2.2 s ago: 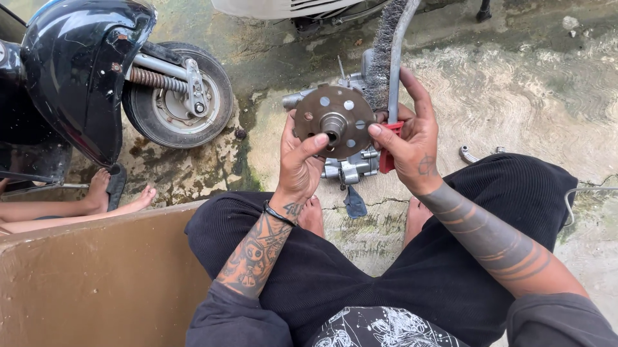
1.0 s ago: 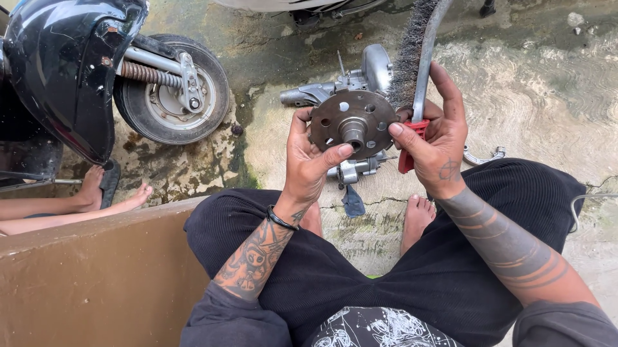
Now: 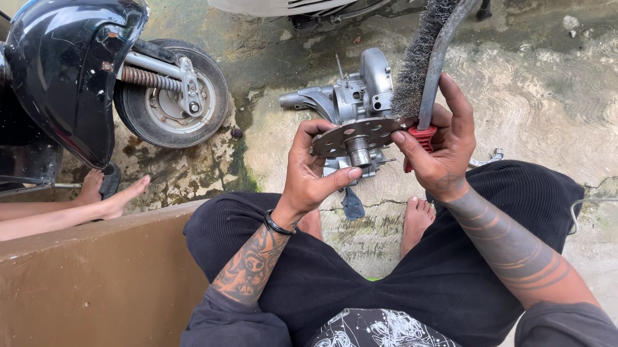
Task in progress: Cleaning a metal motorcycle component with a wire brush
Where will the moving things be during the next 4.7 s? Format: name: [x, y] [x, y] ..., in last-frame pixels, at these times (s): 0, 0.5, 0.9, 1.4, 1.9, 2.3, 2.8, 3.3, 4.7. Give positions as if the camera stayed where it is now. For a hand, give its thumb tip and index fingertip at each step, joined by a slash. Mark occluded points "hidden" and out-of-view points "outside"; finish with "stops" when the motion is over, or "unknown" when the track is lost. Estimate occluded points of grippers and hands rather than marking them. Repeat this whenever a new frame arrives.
round perforated metal clutch plate: [356, 138] [352, 135] [347, 134] [348, 136] [377, 136] [340, 140] [322, 144] [322, 140] [334, 151]
wire brush with red handle: [429, 85] [419, 84] [413, 82] [414, 84] [418, 92] [380, 98] [390, 93] [407, 91] [333, 163]
left hand: [358, 171]/[334, 131] [352, 165]/[323, 127] [346, 161]/[319, 125] [341, 158]/[324, 121] [356, 140]/[354, 128] [339, 139]/[351, 138] [327, 141]/[339, 140] [294, 162]/[304, 160] [286, 165]/[301, 160]
right hand: [397, 133]/[445, 79] [391, 133]/[435, 78] [386, 137]/[429, 79] [387, 138]/[428, 82] [389, 140]/[439, 92] [380, 149]/[400, 97] [411, 126]/[409, 100] [429, 97]/[425, 89] [348, 156]/[357, 157]

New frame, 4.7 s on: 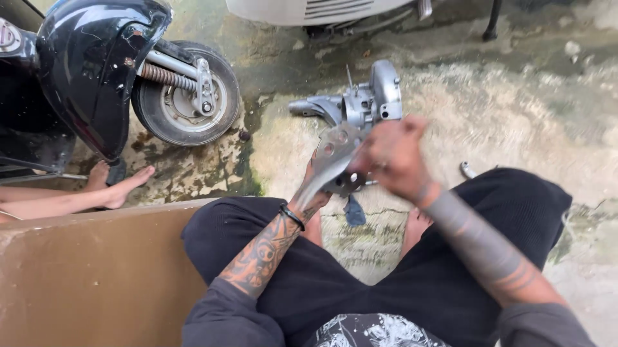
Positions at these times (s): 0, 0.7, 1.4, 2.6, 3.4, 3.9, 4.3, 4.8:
round perforated metal clutch plate: [340, 157] [325, 161] [316, 160] [306, 167] [315, 171] [329, 178] [327, 161] [339, 162]
wire brush with red handle: [340, 166] [328, 174] [352, 163] [337, 146] [309, 178] [330, 124] [349, 154] [378, 140]
left hand: [292, 167]/[307, 164] [288, 175]/[304, 172] [282, 186]/[299, 182] [271, 195]/[291, 189] [294, 160]/[318, 155] [320, 172]/[331, 167] [307, 144]/[335, 149] [317, 148]/[339, 146]
right hand: [354, 160]/[363, 162] [336, 173]/[349, 168] [376, 143]/[377, 151] [358, 138]/[369, 147] [334, 146]/[348, 163] [338, 116]/[359, 117] [367, 141]/[367, 146] [391, 136]/[412, 139]

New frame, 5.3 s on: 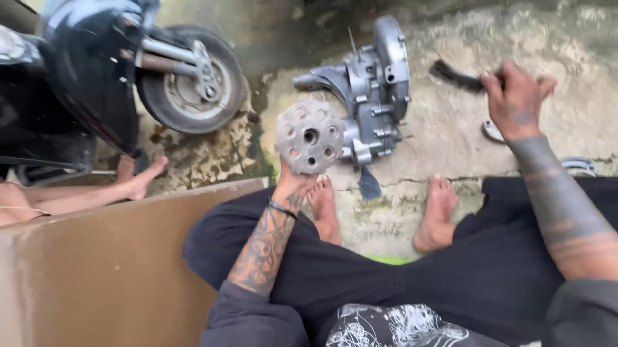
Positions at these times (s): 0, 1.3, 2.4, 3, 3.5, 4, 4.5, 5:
round perforated metal clutch plate: [310, 136] [308, 186] [356, 96] [328, 39] [323, 43] [324, 42] [330, 54] [335, 62]
wire brush with red handle: [473, 84] [477, 154] outside outside outside outside [382, 50] [379, 46]
left hand: [290, 132]/[309, 118] [273, 189]/[297, 174] [295, 71]/[321, 46] [291, 31]/[326, 12] [289, 52]/[322, 50] [288, 42]/[327, 37] [313, 31]/[325, 53] [322, 37]/[342, 54]
right hand: [484, 74]/[499, 90] [482, 166]/[484, 158] outside outside outside outside [382, 51]/[400, 34] [385, 49]/[405, 30]

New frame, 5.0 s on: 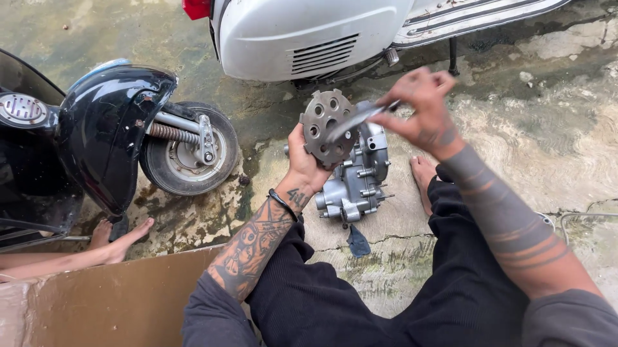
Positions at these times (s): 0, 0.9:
wire brush with red handle: [362, 117] [340, 161]
left hand: [319, 111]/[334, 122] [322, 123]/[348, 115]
right hand: [367, 118]/[380, 105] [350, 168]/[350, 140]

